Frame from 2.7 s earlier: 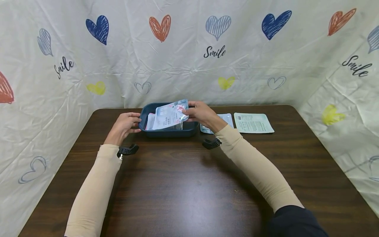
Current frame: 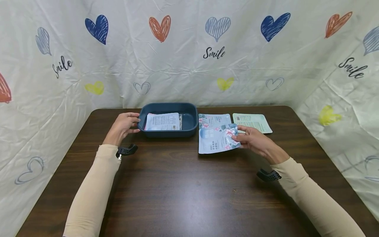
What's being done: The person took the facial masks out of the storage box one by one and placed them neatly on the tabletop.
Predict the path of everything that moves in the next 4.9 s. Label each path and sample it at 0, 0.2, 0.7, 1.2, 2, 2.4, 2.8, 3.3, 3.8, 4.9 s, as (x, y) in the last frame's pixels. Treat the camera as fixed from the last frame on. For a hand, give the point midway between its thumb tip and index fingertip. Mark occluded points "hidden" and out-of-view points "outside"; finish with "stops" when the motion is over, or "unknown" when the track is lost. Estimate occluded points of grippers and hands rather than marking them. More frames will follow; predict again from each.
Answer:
blue floral facial mask packet: (219, 140) (219, 143) (220, 147) (217, 149) stops
right hand: (237, 132) (236, 136) (239, 141) (245, 134) (223, 121) (211, 115) (202, 112) (194, 110) (184, 109) (176, 113)

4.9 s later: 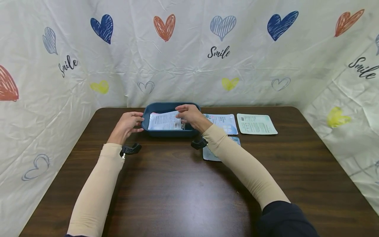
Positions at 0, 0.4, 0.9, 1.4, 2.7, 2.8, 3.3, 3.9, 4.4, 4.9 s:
pale blue mask packet with printed text: (165, 121) (164, 119) (164, 118) (173, 115) (219, 125) (222, 126) (241, 134) (259, 141) (265, 146) (264, 146)
right hand: (180, 113) (179, 115) (179, 115) (189, 111) (237, 121) (241, 122) (260, 130) (279, 138) (284, 143) (289, 138)

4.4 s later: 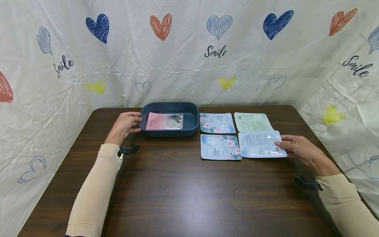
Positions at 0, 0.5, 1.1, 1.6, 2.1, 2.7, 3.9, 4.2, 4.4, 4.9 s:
right hand: (281, 141) (286, 136) (249, 119) (222, 112) (200, 108) (184, 110) (180, 110) (180, 110) (177, 115) (180, 111)

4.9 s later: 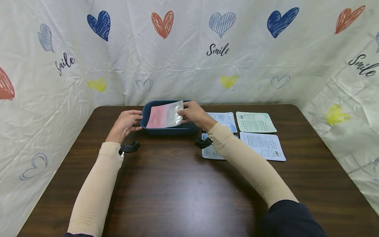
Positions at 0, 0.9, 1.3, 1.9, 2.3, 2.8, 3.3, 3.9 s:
pink and silver facial mask packet: (165, 115) (185, 118) (197, 125) (212, 139) (221, 153) (226, 168) (227, 176) (226, 178)
right hand: (182, 110) (206, 114) (221, 119) (236, 134) (243, 148) (248, 162) (250, 172) (253, 166)

